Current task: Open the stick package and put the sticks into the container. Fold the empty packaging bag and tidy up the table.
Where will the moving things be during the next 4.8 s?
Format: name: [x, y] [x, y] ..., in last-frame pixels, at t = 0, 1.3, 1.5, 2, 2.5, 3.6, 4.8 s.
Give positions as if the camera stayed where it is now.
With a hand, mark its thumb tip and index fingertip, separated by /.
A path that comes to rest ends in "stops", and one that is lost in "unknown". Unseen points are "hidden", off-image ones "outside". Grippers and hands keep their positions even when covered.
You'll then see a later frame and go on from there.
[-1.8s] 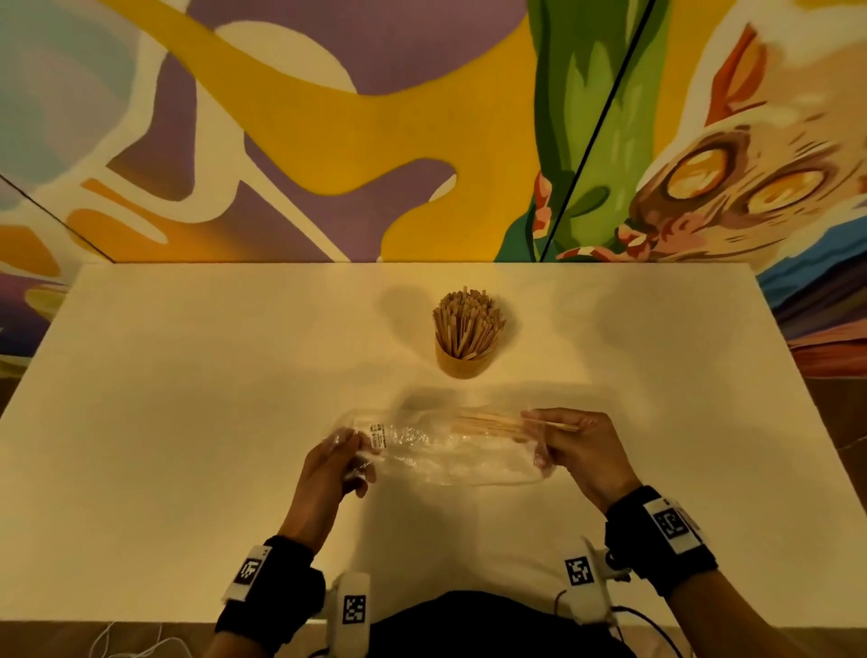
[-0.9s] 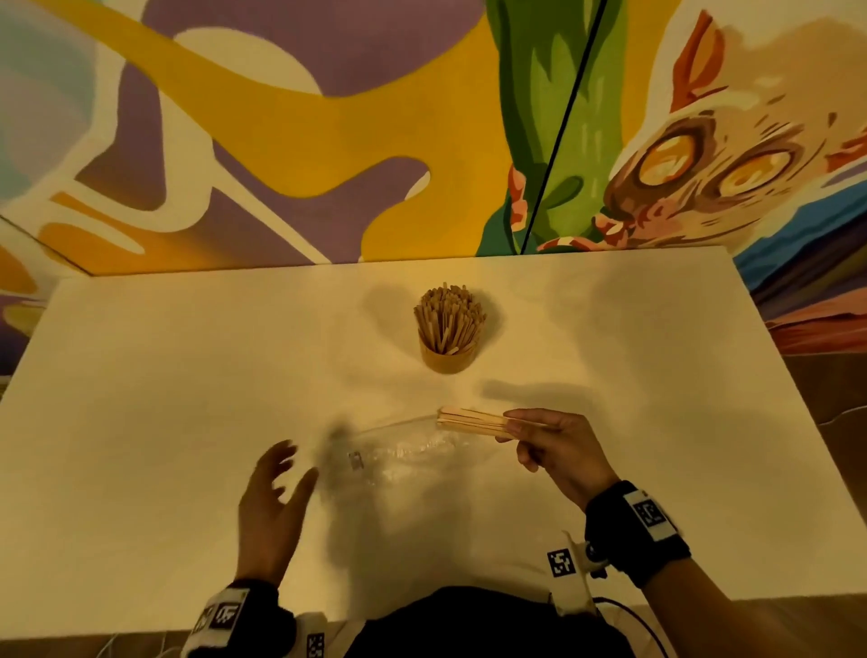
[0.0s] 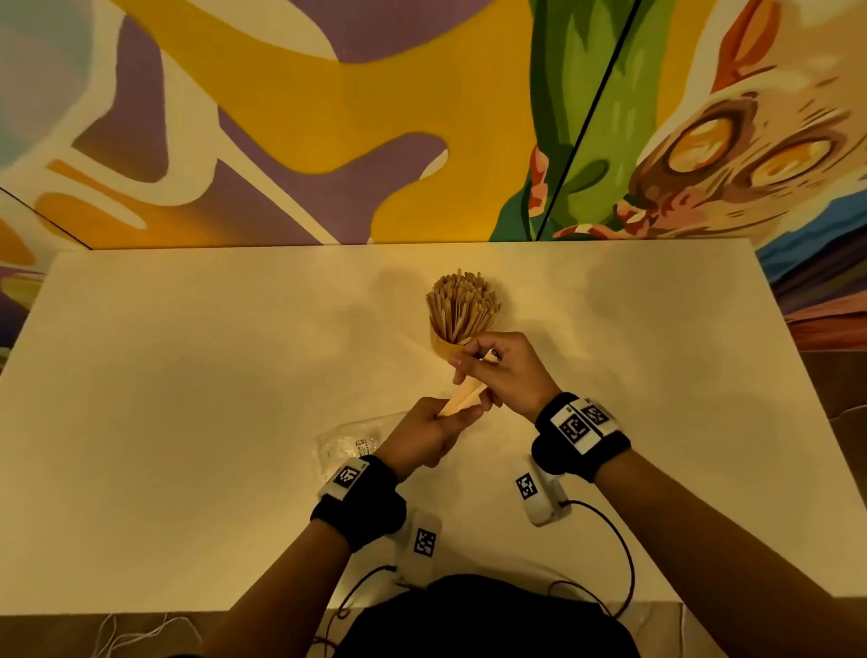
clear plastic packaging bag: [379, 445] [379, 445] [379, 445] [379, 445] [379, 445] [379, 445] [500, 484]
left hand: [479, 406]/[456, 431] [455, 351]/[455, 353] [457, 354]/[454, 352] [464, 335]/[462, 347] [479, 348]/[448, 315] [353, 359]/[341, 347] [373, 476]/[392, 477]
right hand: [451, 357]/[462, 371] [440, 324]/[451, 338] [442, 331]/[448, 324] [458, 320]/[468, 271] [424, 325]/[425, 302] [449, 293]/[451, 263] [595, 439]/[582, 440]

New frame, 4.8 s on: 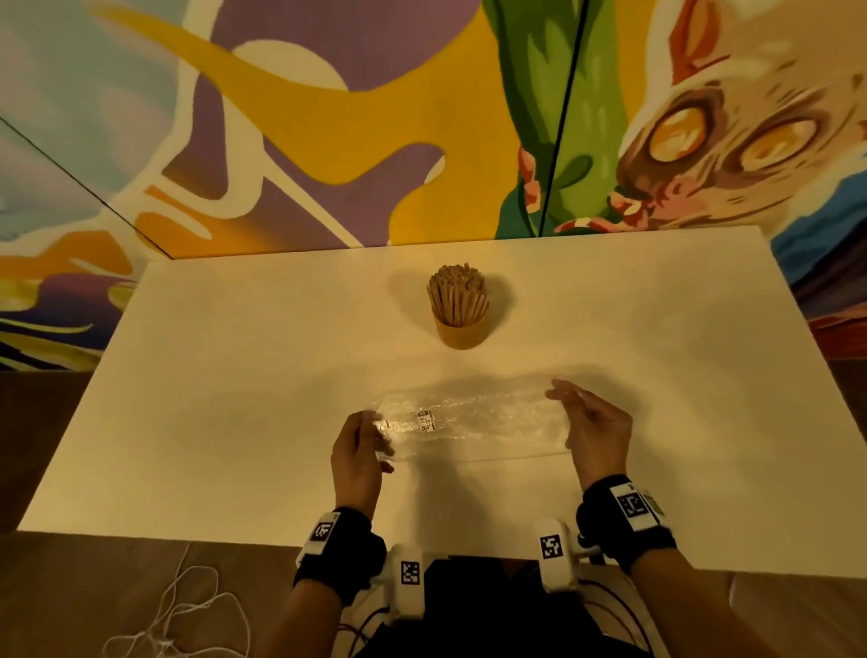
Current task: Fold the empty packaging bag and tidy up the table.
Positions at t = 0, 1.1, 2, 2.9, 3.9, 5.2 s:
clear plastic packaging bag: [471, 423] [597, 502] [613, 493] [575, 494] [519, 428] [386, 376]
left hand: [367, 417]/[385, 421] [520, 442]/[504, 397] [594, 457]/[602, 436] [552, 445]/[541, 415] [498, 420]/[463, 374] [362, 397]/[350, 382]
right hand: [564, 391]/[552, 393] [616, 389]/[621, 415] [610, 469]/[598, 446] [612, 428]/[596, 432] [557, 462]/[548, 457] [530, 442]/[547, 402]

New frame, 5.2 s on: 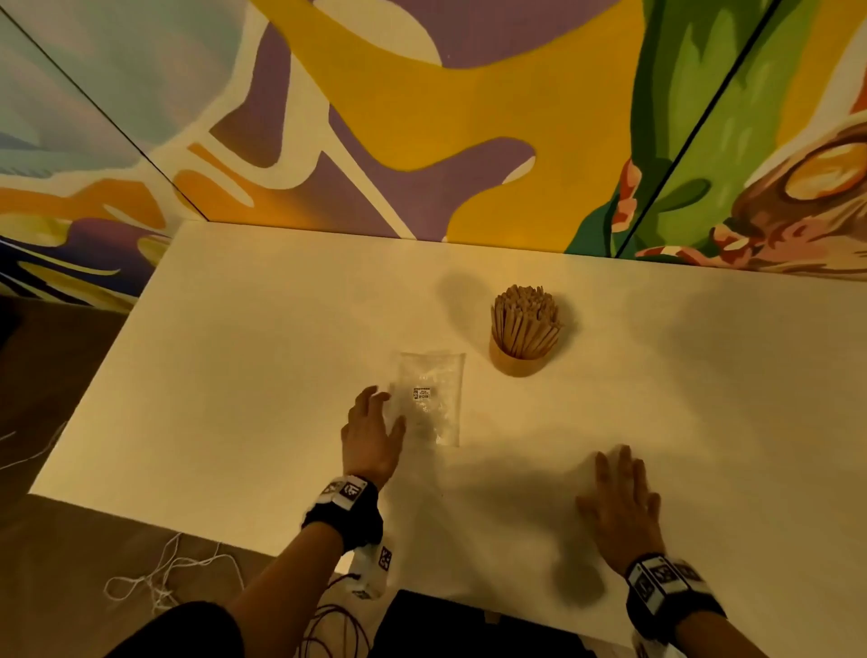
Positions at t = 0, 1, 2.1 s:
clear plastic packaging bag: [429, 397] [426, 372] [425, 355]
left hand: [402, 418]/[389, 397] [449, 376]/[441, 344] [443, 387]/[447, 357]

